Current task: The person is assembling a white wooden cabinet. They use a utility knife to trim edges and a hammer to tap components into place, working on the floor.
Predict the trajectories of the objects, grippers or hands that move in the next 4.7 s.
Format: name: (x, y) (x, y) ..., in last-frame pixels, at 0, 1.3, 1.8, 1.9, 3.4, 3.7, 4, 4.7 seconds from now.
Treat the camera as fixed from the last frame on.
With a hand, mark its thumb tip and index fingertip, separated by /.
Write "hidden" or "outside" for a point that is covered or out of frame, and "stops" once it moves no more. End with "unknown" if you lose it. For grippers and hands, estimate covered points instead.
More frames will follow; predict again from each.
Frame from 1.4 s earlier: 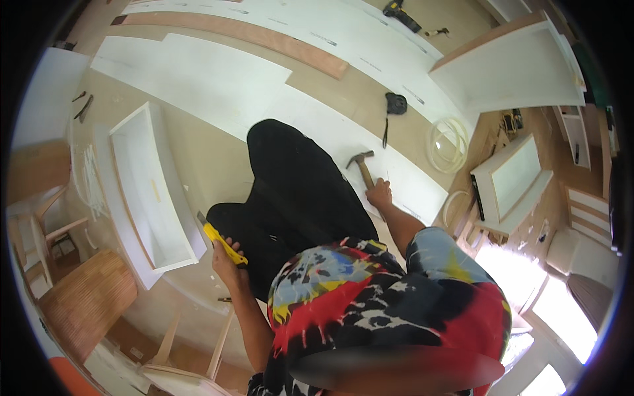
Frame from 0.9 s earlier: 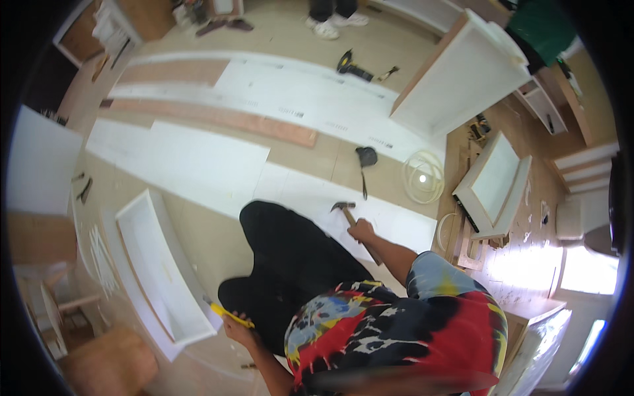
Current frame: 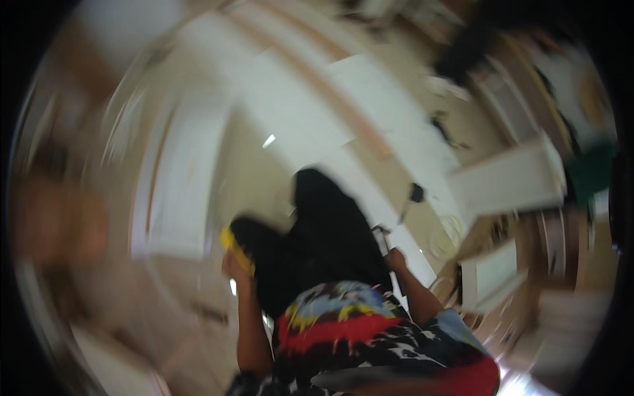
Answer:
yellow utility knife: (235, 249) (206, 283) (210, 273) stops
claw hammer with wooden handle: (387, 250) (292, 177) (291, 174) (286, 176) (262, 213) stops
left hand: (233, 249)/(238, 245) (212, 284)/(211, 288) (217, 274)/(216, 280) (217, 277)/(218, 282) (217, 272)/(215, 275) (218, 271)/(215, 275) (214, 274)/(212, 278) (213, 276)/(213, 279)
right hand: (385, 257)/(389, 256) (291, 185)/(295, 174) (292, 184)/(295, 172) (287, 184)/(290, 171) (198, 244)/(195, 246) (200, 248)/(197, 250) stops

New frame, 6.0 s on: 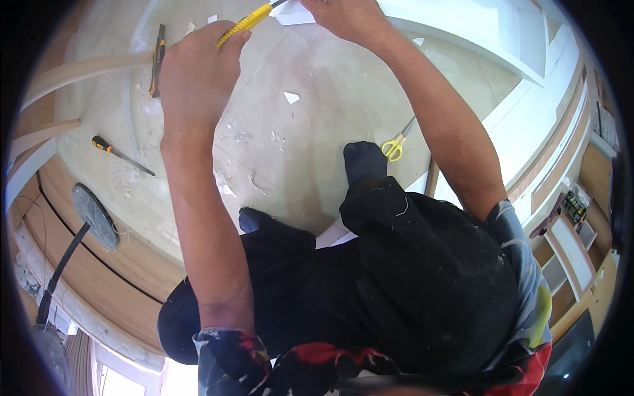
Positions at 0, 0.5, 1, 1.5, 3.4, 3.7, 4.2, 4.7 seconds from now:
yellow utility knife: (248, 22) (246, 27) (249, 31) (251, 32) (273, 45) (267, 44) (256, 37) (254, 39)
left hand: (243, 35)/(234, 35) (244, 38)/(230, 33) (245, 43)/(238, 41) (249, 45)/(237, 38) (267, 71)/(253, 56) (257, 65)/(248, 54) (248, 57)/(242, 48) (244, 59)/(239, 52)
right hand: outside outside outside outside (327, 14)/(317, 8) (319, 8)/(308, 1) (308, 1)/outside (302, 0)/outside

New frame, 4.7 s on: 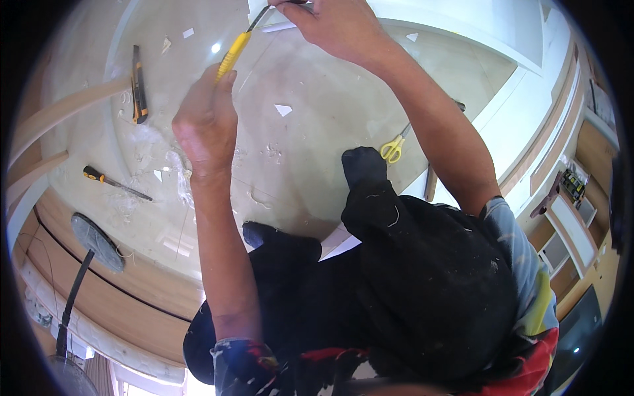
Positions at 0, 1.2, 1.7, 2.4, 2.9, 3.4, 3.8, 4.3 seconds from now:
yellow utility knife: (235, 52) (234, 55) (239, 55) (254, 60) (253, 61) (248, 61) (249, 56) (246, 54)
claw hammer with wooden handle: (432, 174) (432, 174) (432, 174) (432, 174) (432, 174) (432, 174) (441, 127) (345, 44)
left hand: (228, 77)/(221, 69) (230, 74)/(218, 64) (235, 76)/(223, 68) (249, 85)/(234, 73) (247, 85)/(232, 72) (243, 83)/(230, 73) (246, 81)/(233, 72) (242, 76)/(231, 69)
right hand: (285, 4)/(280, 3) (288, 6)/(282, 5) (291, 10)/(285, 3) (303, 14)/(293, 8) (304, 14)/(294, 9) (418, 95)/(432, 82) (430, 144)/(440, 144) (366, 77)/(375, 54)

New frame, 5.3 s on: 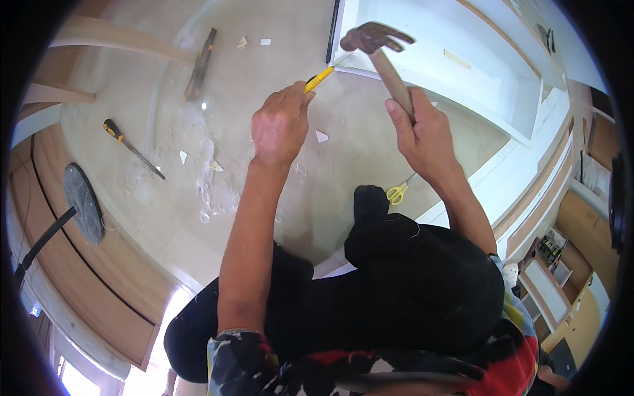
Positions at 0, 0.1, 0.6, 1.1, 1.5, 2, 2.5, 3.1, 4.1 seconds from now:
claw hammer with wooden handle: (395, 85) (410, 87) (416, 87) (408, 90) (400, 97) (396, 96) (404, 94) (419, 92) (403, 84)
right hand: (391, 109)/(400, 101) (398, 109)/(407, 99) (401, 104)/(413, 96) (395, 106)/(408, 102) (390, 112)/(402, 106) (388, 112)/(402, 110) (393, 107)/(406, 107) stops

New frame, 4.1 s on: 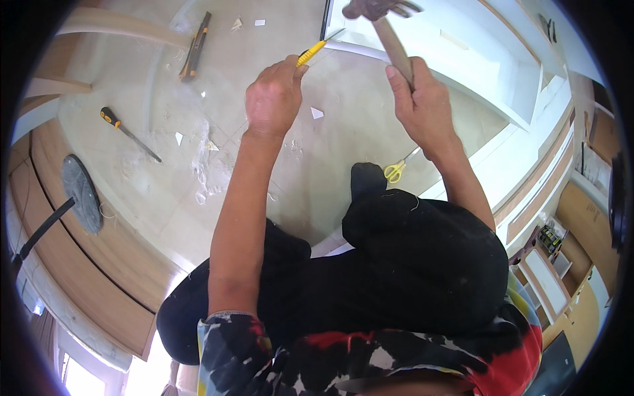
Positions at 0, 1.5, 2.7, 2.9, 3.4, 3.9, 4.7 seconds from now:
yellow utility knife: (310, 52) (307, 51) (304, 58) (303, 60) (175, 60) (396, 85) (358, 39)
claw hammer with wooden handle: (395, 51) (383, 59) (394, 142) (394, 139) (398, 146) stops
left hand: (303, 70)/(295, 63) (303, 68)/(294, 61) (302, 73)/(293, 61) (303, 73)/(294, 62) (194, 64)/(196, 63) (369, 121)/(369, 100) (322, 45)/(315, 37)
right hand: (389, 73)/(403, 76) (376, 75)/(392, 77) (391, 150)/(400, 142) (391, 149)/(401, 142) (368, 116)/(371, 101) (379, 86)/(386, 78) (345, 46)/(350, 24)

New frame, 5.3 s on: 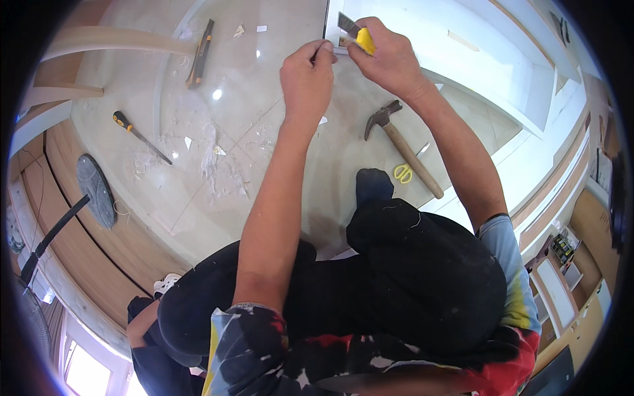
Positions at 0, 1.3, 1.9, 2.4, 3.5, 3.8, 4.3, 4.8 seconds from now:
yellow utility knife: (366, 42) (390, 28) (395, 27) (365, 44) (442, 44) hidden hidden hidden
left hand: (327, 47)/(327, 44) (359, 52)/(350, 38) (362, 50)/(350, 40) (327, 38)/(318, 35) (317, 19)/(326, 8) (314, 13)/(324, 3) outside outside
right hand: (348, 47)/(358, 29) (366, 33)/(371, 20) (370, 38)/(377, 21) (346, 48)/(356, 28) (427, 59)/(424, 58) (410, 103)/(412, 105) (360, 47)/(359, 49) (373, 86)/(371, 88)

